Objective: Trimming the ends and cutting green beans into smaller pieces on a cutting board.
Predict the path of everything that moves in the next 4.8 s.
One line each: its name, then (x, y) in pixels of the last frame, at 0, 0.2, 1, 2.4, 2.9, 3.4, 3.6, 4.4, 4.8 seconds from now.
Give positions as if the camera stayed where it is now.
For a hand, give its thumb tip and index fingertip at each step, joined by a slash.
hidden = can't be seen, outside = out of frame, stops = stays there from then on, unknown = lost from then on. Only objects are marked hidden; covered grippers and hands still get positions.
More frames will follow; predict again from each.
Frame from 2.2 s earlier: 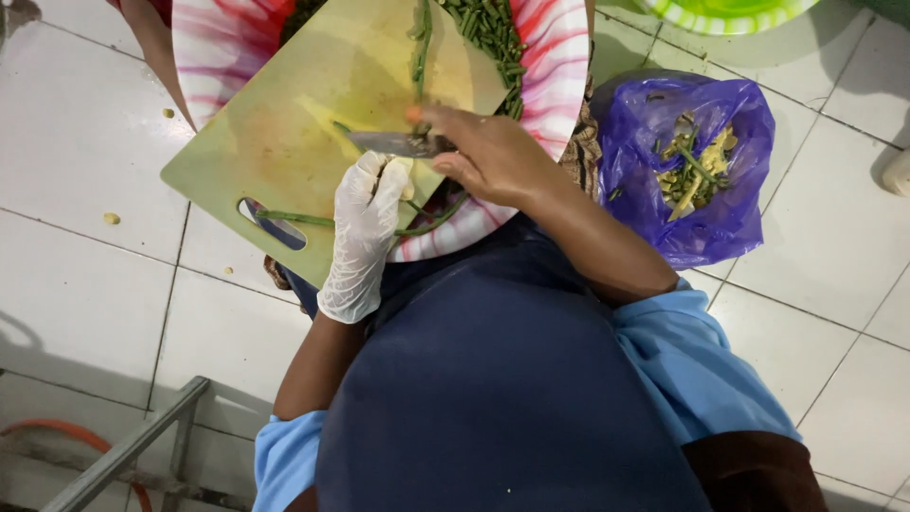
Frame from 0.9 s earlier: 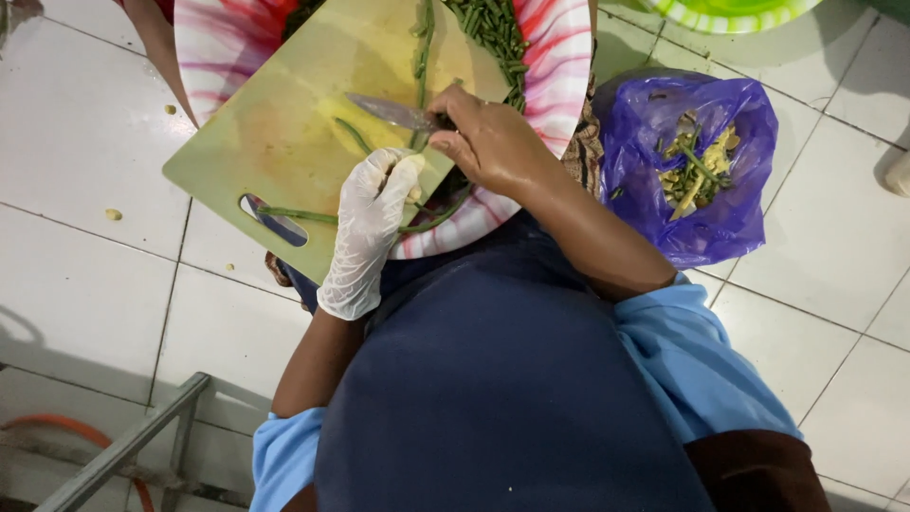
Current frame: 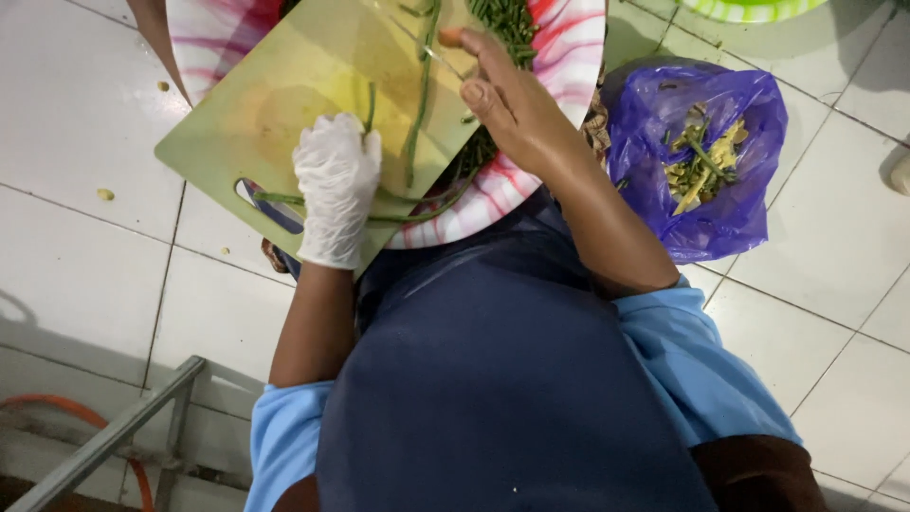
pink-handled knife: (434, 54) (444, 74) (407, 196) (457, 75) (444, 71) (461, 57) (419, 109) (456, 54) (452, 58)
long green bean: (381, 185) (378, 179) (419, 172) (419, 141) stops
left hand: (375, 135)/(354, 139) (372, 133)/(365, 124) (417, 169)/(409, 157) (410, 153)/(408, 139) (409, 152)/(412, 146) (411, 151)/(412, 141) (418, 154)/(416, 133) (413, 152)/(416, 140) (420, 157)/(421, 143)
right hand: (471, 89)/(449, 36) (481, 105)/(455, 49) (427, 221)/(422, 125) (482, 99)/(453, 60) (472, 103)/(445, 65) (483, 88)/(460, 54) (443, 121)/(433, 89) (486, 94)/(463, 56) (477, 92)/(462, 81)

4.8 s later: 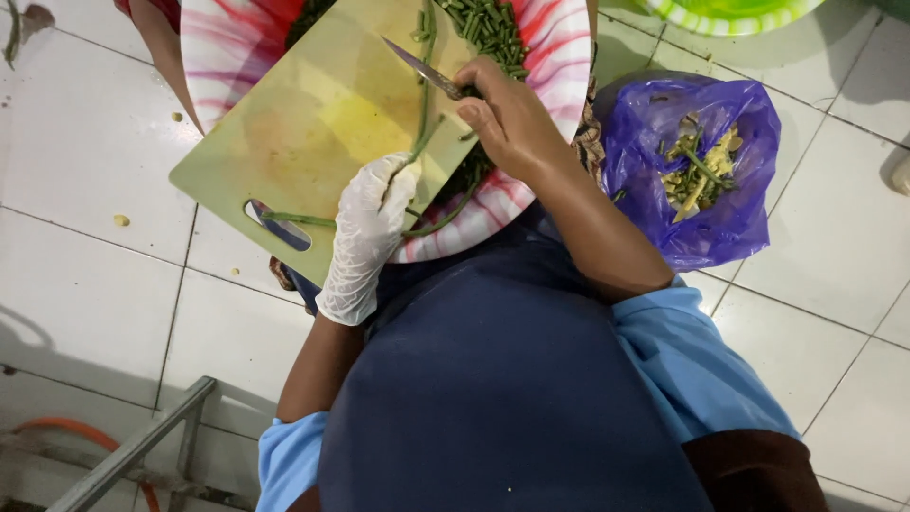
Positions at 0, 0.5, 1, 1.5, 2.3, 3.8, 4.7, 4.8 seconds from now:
pink-handled knife: (439, 81) (435, 89) (427, 112) (441, 85) (403, 142) (430, 87) (411, 157) (407, 145)
right hand: (462, 111)/(451, 102) (458, 115)/(445, 86) (453, 134)/(434, 94) (470, 100)/(459, 95) (426, 159)/(417, 118) (449, 106)/(438, 103) (431, 170)/(417, 122) (426, 160)/(420, 131)

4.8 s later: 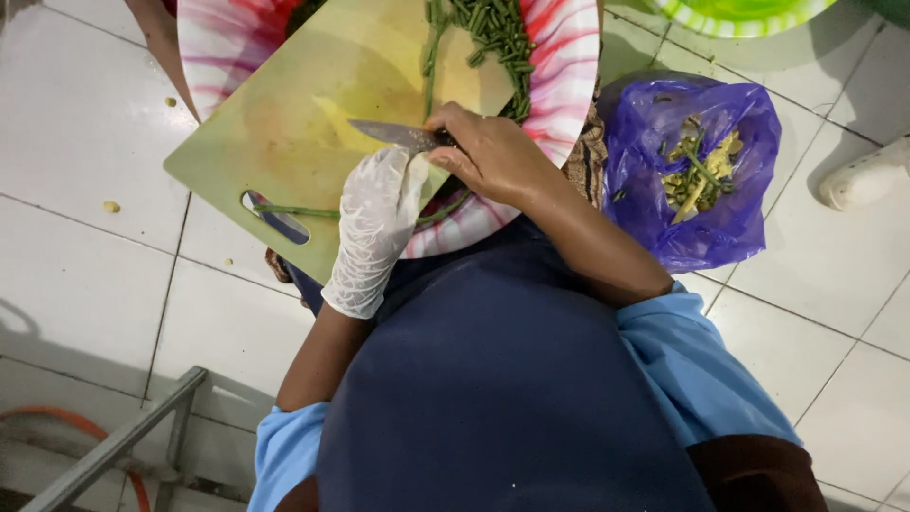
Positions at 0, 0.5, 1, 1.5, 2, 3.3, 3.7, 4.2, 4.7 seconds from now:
pink-handled knife: (412, 138) (405, 145) (407, 143) (445, 158) (729, 93) (463, 147) (440, 167) (464, 110) (457, 110)
long green bean: (330, 213) (330, 213) (330, 213) (330, 213) (391, 228) (387, 236) (405, 245) (433, 184) (420, 159)
left hand: (426, 159)/(414, 161) (402, 152)/(420, 163) (406, 155)/(415, 161) (437, 189)/(443, 186) (364, 223)/(335, 214) (406, 159)/(396, 130) (428, 171)/(423, 166) (449, 175)/(447, 169) (411, 171)/(409, 161)
right hand: (431, 154)/(425, 123) (443, 159)/(417, 119) (414, 178)/(416, 125) (439, 184)/(446, 162) (716, 121)/(729, 105) (468, 184)/(464, 101) (441, 194)/(428, 115) (476, 151)/(480, 91) (488, 131)/(469, 47)

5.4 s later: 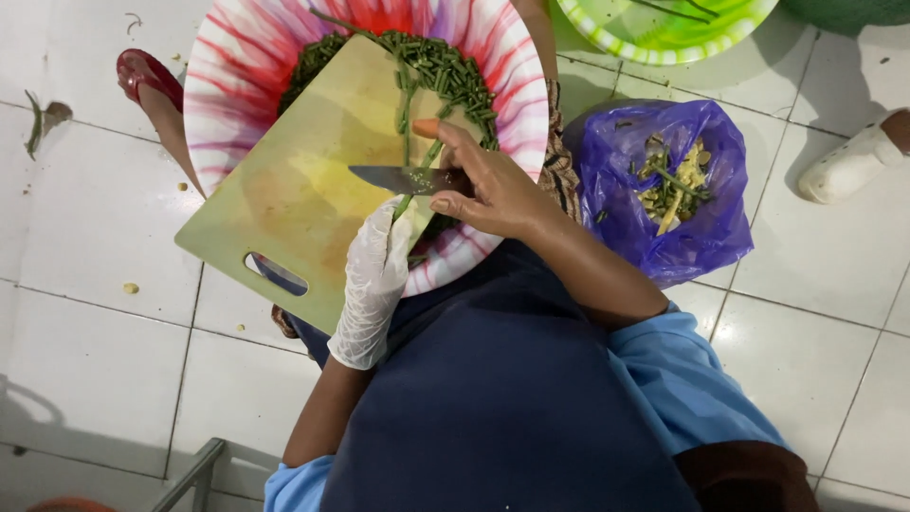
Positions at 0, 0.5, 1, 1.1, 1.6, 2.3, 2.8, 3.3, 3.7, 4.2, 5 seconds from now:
pink-handled knife: (424, 181) (437, 194) (495, 145) (500, 145) (423, 207) (468, 84) (429, 99) (413, 132) (398, 165) (403, 167) (469, 144)
long green bean: (407, 202) (413, 213) (428, 203) (430, 203) (417, 213) (404, 178) (407, 190) (405, 183) (399, 189) (402, 191) (394, 199)
left hand: (405, 217)/(398, 199) (419, 224)/(403, 203) (426, 219)/(419, 202) (427, 220)/(419, 202) (428, 222)/(415, 199) (392, 219)/(397, 214) (397, 223)/(402, 210) (386, 224)/(395, 209) (386, 219)/(394, 205) (393, 218)/(396, 207) (387, 217)/(408, 228)
right hand: (432, 203)/(426, 118) (441, 206)/(428, 142) (530, 117)/(449, 143) (536, 116)/(450, 141) (439, 222)/(425, 175) (469, 86)/(448, 98) (442, 121)/(427, 143) (435, 150)/(421, 151) (422, 173)/(408, 161) (420, 176)/(407, 153) (477, 118)/(426, 130)

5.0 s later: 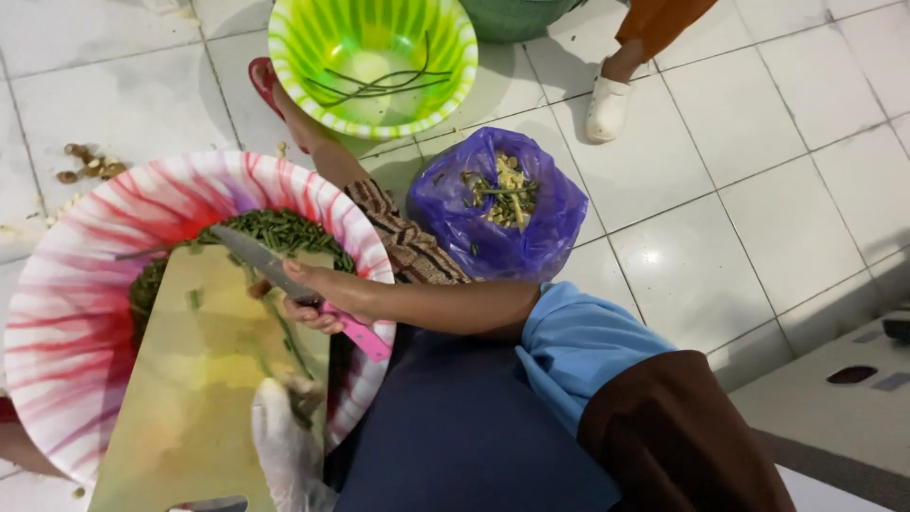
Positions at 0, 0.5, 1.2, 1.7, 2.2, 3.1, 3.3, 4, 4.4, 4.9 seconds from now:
pink-handled knife: (296, 287) (347, 267) (343, 274) (338, 270) (332, 304) (334, 325) (334, 326) (270, 377) (267, 336) (266, 365)
long green bean: (267, 367) (356, 342) (347, 356) (291, 364) (279, 364) (280, 361) (282, 360) (274, 362) (289, 373) (282, 380)
left hand: (273, 385)/(299, 380) (350, 372)/(357, 367) (345, 384)/(365, 379) (300, 396)/(306, 397) (285, 394)/(297, 384) (292, 392)/(292, 382) (296, 389)/(298, 382) (274, 393)/(300, 395) (296, 400)/(310, 399) (290, 401)/(305, 400)
right hand: (284, 267)/(256, 298) (336, 223)/(307, 259) (332, 226)/(303, 268) (324, 229)/(291, 270) (315, 270)/(290, 317) (315, 300)/(297, 344) (313, 300)/(297, 345) (288, 387)/(235, 349) (291, 347)/(279, 326) (289, 365)/(268, 342)

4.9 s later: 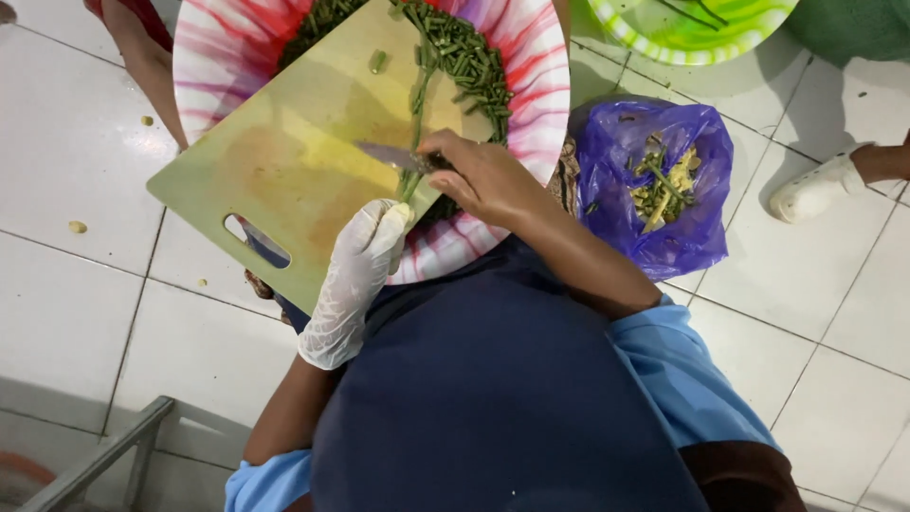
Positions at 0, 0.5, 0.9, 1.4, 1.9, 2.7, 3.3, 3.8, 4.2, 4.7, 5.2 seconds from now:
pink-handled knife: (412, 161) (407, 175) (399, 190) (419, 163) (467, 96) (545, 91) (550, 94) (459, 179) (471, 94) (446, 146) (438, 151)
long green bean: (421, 94) (421, 94) (421, 94) (421, 94) (421, 94) (367, 185) (364, 167) (349, 197) (348, 214) (342, 218) (332, 212)
left hand: (401, 208)/(412, 218) (403, 204)/(414, 219) (402, 196)/(407, 212) (396, 183)/(402, 185) (427, 129)/(394, 109) (406, 192)/(363, 172) (424, 158)/(422, 152) (399, 178)/(404, 180) (413, 179)/(421, 206) (419, 176)/(426, 189) (402, 181)/(408, 180)
right hand: (434, 179)/(425, 141) (427, 193)/(416, 159) (419, 206)/(401, 165) (443, 182)/(414, 147) (479, 104)/(461, 73) (563, 83)/(517, 47) (584, 124)/(531, 89) (465, 198)/(466, 112) (487, 128)/(466, 108) (462, 168)/(446, 131) (461, 169)/(446, 112)

